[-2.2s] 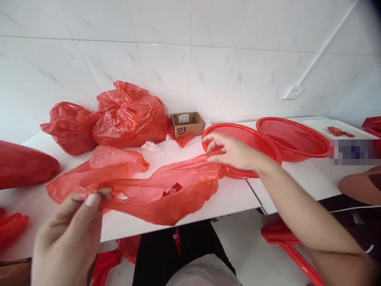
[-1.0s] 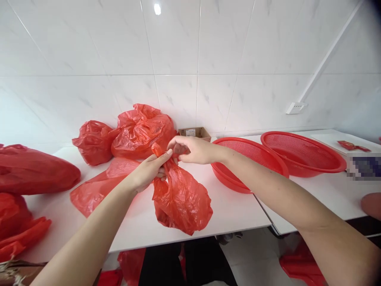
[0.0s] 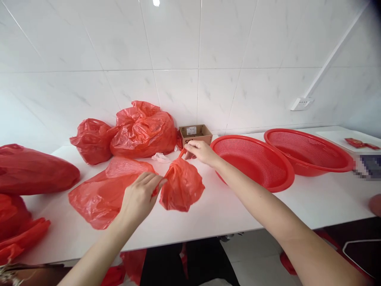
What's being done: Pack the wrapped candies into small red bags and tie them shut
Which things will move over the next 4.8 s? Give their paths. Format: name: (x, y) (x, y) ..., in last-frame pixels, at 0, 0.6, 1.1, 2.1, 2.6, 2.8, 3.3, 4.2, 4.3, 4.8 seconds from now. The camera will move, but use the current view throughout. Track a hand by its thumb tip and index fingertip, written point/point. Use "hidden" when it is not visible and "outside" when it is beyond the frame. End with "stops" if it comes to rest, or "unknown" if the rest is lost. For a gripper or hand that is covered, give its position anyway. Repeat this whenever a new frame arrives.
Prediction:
small red plastic bag: (182, 186) (180, 198) (189, 206) (191, 206) (183, 213) (182, 214) (175, 209) (181, 211) (182, 211) (181, 214)
left hand: (165, 182)/(165, 186) (166, 166)/(169, 159) (174, 193)/(172, 185) (187, 204)/(183, 186) (160, 188)/(171, 186) (169, 183)/(178, 185) (172, 177)/(177, 186) (165, 185)/(169, 197) (172, 188)/(172, 198) (174, 190)/(180, 188)
right hand: (183, 147)/(186, 156) (170, 163)/(171, 168) (193, 174)/(194, 184) (190, 168)/(190, 179) (201, 171)/(202, 183) (194, 170)/(194, 180) (169, 196)/(184, 170) (169, 202)/(168, 188) (174, 184)/(167, 183) (188, 170)/(190, 172)

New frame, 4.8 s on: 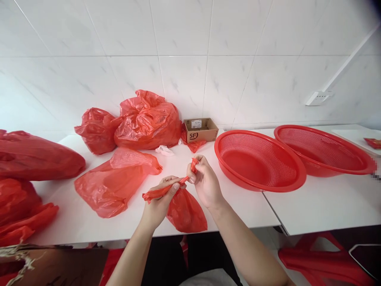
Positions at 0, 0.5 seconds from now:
small red plastic bag: (185, 210) (186, 200)
left hand: (178, 185)/(184, 182) (184, 196)/(183, 196)
right hand: (194, 164)/(196, 167) (191, 186)/(185, 181)

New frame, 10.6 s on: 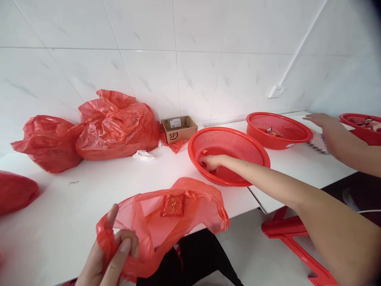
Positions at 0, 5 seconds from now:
small red plastic bag: (164, 222) (133, 205)
left hand: (126, 235)/(112, 208) (2, 168)/(20, 169)
right hand: (207, 175)/(203, 169) (181, 133)/(173, 123)

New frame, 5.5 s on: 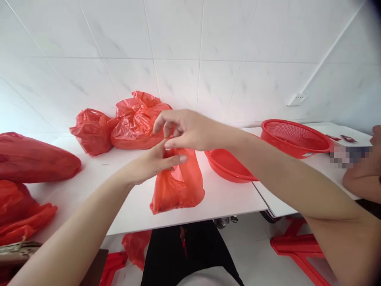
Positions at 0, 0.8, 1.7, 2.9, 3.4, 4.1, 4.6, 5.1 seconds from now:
small red plastic bag: (177, 183) (177, 179) (179, 179) (183, 186) (179, 185) (186, 181) (176, 189) (183, 187)
left hand: (184, 156)/(185, 146) (177, 163)/(178, 167) (162, 169)/(168, 161) (176, 180)/(180, 174) (166, 177)/(173, 174) (175, 175)/(175, 171) (168, 167)/(171, 173) (176, 173)/(174, 179)
right hand: (168, 144)/(159, 136) (177, 144)/(171, 144) (187, 149)/(185, 154) (188, 174)/(185, 174) (190, 171)/(189, 175) (179, 160)/(180, 163) (173, 188)/(173, 167) (183, 158)/(180, 166)

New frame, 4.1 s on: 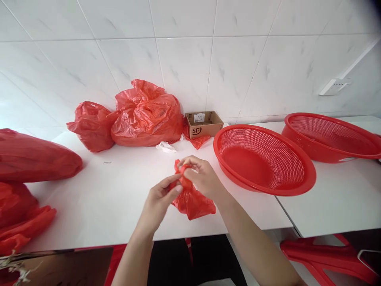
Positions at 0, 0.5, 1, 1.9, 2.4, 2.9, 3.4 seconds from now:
small red plastic bag: (193, 197) (181, 203) (190, 205) (184, 206) (188, 206) (189, 207) (186, 212)
left hand: (179, 187)/(179, 181) (170, 178)/(175, 184) (180, 186)/(178, 192) (180, 191)/(179, 188) (179, 187)/(178, 195) (186, 196)/(180, 197) (178, 192)/(175, 191)
right hand: (184, 170)/(186, 174) (177, 200)/(177, 173) (190, 167)/(186, 177) (192, 186)/(191, 181) (198, 185)/(197, 184) (194, 192)/(188, 187) (187, 198)/(184, 201)

